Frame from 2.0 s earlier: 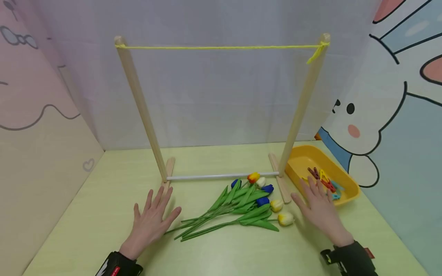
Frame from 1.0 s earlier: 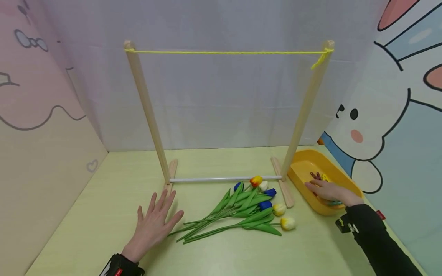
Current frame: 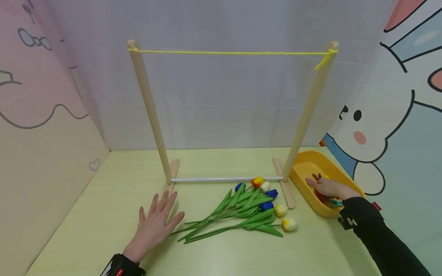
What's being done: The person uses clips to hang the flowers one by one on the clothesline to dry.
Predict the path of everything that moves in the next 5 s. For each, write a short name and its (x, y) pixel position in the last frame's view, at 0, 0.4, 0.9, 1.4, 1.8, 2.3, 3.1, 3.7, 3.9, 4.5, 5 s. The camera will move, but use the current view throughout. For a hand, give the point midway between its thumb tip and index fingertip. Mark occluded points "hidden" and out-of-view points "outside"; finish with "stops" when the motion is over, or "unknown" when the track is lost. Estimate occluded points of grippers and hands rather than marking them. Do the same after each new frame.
red clip: (320, 194) (322, 191) (321, 178) (321, 173) (310, 182) (294, 188) (283, 193) (282, 193) (281, 193) (280, 189) (283, 180)
blue tulip: (235, 209) (235, 209) (235, 209) (235, 209) (235, 209) (235, 209) (236, 209) (235, 208) (235, 207) (231, 202) (229, 189)
right hand: (310, 180) (313, 188) (317, 179) (317, 172) (306, 176) (290, 182) (282, 188) (281, 188) (282, 187) (282, 183) (287, 177)

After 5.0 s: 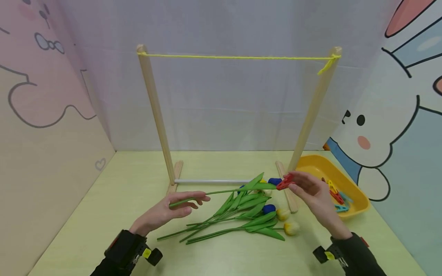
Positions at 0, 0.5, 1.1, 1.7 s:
red clip: (285, 182) (289, 180) (284, 172) (281, 159)
blue tulip: (231, 190) (212, 176) (200, 167) (174, 155)
left hand: (198, 202) (187, 188) (169, 158) (165, 141)
right hand: (289, 180) (294, 177) (290, 169) (285, 156)

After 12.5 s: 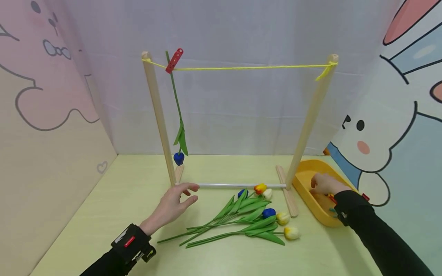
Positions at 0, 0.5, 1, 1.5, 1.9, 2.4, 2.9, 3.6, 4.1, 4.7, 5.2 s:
yellow clip: hidden hidden (320, 192) (318, 175) (304, 176) (294, 182) (287, 191) (286, 193) (285, 192) (282, 190) (279, 188)
blue tulip: (235, 222) (235, 222) (235, 222) (235, 222) (235, 222) (235, 222) (235, 221) (235, 218) (235, 213) (233, 208) (229, 203)
left hand: (198, 194) (197, 196) (198, 200) (202, 217) (202, 228) (197, 231) (200, 231) (199, 219) (203, 209) (217, 203) (215, 196)

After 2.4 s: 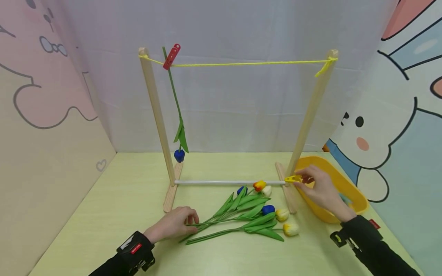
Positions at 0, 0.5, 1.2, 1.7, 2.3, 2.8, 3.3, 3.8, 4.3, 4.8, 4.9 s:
yellow clip: (294, 179) (286, 188) (285, 190) (284, 189) (282, 187) (278, 185) (275, 177) (270, 158) (260, 131) (245, 98) (241, 92)
blue tulip: (233, 219) (234, 218) (234, 215) (234, 210) (232, 205) (228, 200) (220, 191) (210, 171) (207, 153) (204, 126) (204, 120)
left hand: (197, 228) (199, 228) (198, 216) (202, 206) (216, 200) (214, 194) (210, 182) (207, 160) (208, 141) (207, 114) (205, 107)
right hand: (293, 180) (288, 190) (285, 192) (284, 192) (286, 188) (284, 186) (281, 176) (276, 156) (264, 129) (248, 95) (244, 89)

